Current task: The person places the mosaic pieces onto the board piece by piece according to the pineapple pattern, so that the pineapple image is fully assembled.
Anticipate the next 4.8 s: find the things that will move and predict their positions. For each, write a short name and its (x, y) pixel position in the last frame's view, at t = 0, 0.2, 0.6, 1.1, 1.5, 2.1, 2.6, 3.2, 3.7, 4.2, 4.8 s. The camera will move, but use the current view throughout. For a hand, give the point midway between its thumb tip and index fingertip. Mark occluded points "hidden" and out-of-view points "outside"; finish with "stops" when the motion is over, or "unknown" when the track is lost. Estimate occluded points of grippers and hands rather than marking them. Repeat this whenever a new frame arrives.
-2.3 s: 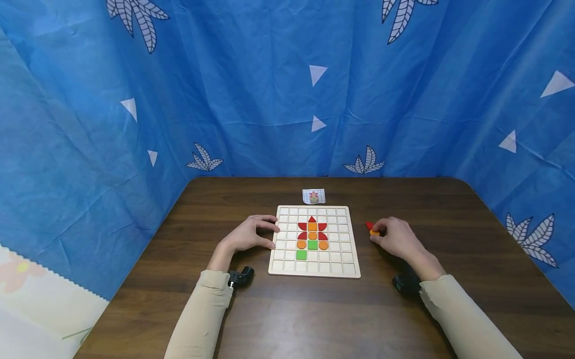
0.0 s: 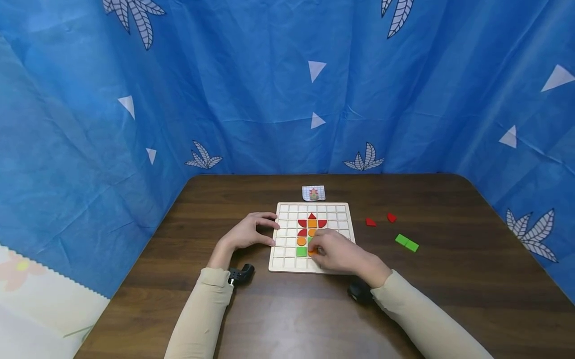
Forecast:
green square mosaic piece: (412, 246) (412, 246) (412, 246) (412, 246) (412, 246) (412, 246) (412, 246) (382, 247) (351, 242) (329, 248) (324, 252)
right hand: (309, 259) (310, 258) (321, 252) (349, 240) (371, 242) (402, 246) (412, 249) (382, 249) (350, 247) (326, 252) (323, 256)

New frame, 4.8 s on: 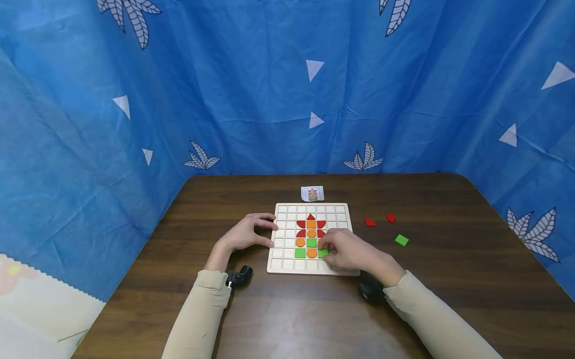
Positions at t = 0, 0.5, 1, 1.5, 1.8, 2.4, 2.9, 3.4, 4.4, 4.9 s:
red quarter-circle mosaic piece: (370, 222) (370, 222) (370, 222) (369, 221) (366, 224) (369, 225) (366, 226) (353, 232) (300, 258) (300, 262)
right hand: (322, 257) (335, 240) (358, 221) (366, 222) (366, 225) (366, 225) (366, 227) (351, 236) (298, 265) (296, 270)

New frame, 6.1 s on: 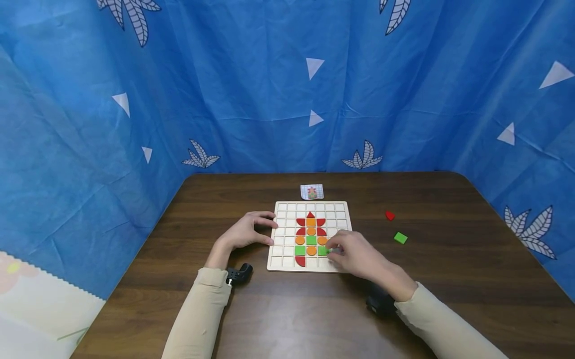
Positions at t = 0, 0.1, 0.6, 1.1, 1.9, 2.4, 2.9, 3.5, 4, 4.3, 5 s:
green square mosaic piece: (401, 237) (401, 237) (401, 237) (401, 237) (388, 248) (387, 249) (373, 244) (331, 250) (314, 261) stops
right hand: (326, 258) (335, 254) (382, 237) (400, 238) (389, 242) (386, 252) (370, 248) (328, 254) (314, 265) stops

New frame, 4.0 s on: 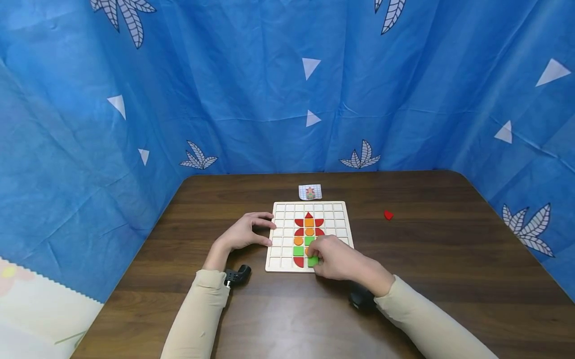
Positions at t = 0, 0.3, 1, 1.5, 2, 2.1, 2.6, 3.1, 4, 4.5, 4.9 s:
red quarter-circle mosaic piece: (388, 215) (388, 215) (388, 215) (388, 215) (388, 214) (388, 214) (388, 213) (386, 216) (387, 215) (367, 226) (345, 238)
right hand: (312, 266) (310, 266) (312, 266) (334, 242) (369, 215) (374, 213) (388, 214) (388, 217) (385, 218) (364, 229) (343, 242)

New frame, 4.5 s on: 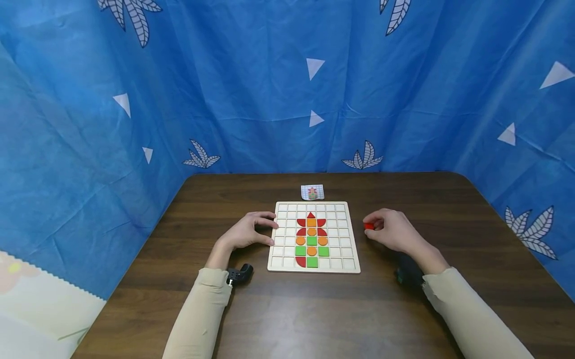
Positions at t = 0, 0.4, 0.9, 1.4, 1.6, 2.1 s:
red quarter-circle mosaic piece: (369, 226) (348, 238) (331, 256) (324, 261) stops
right hand: (366, 229) (346, 242) (326, 262) (318, 267) stops

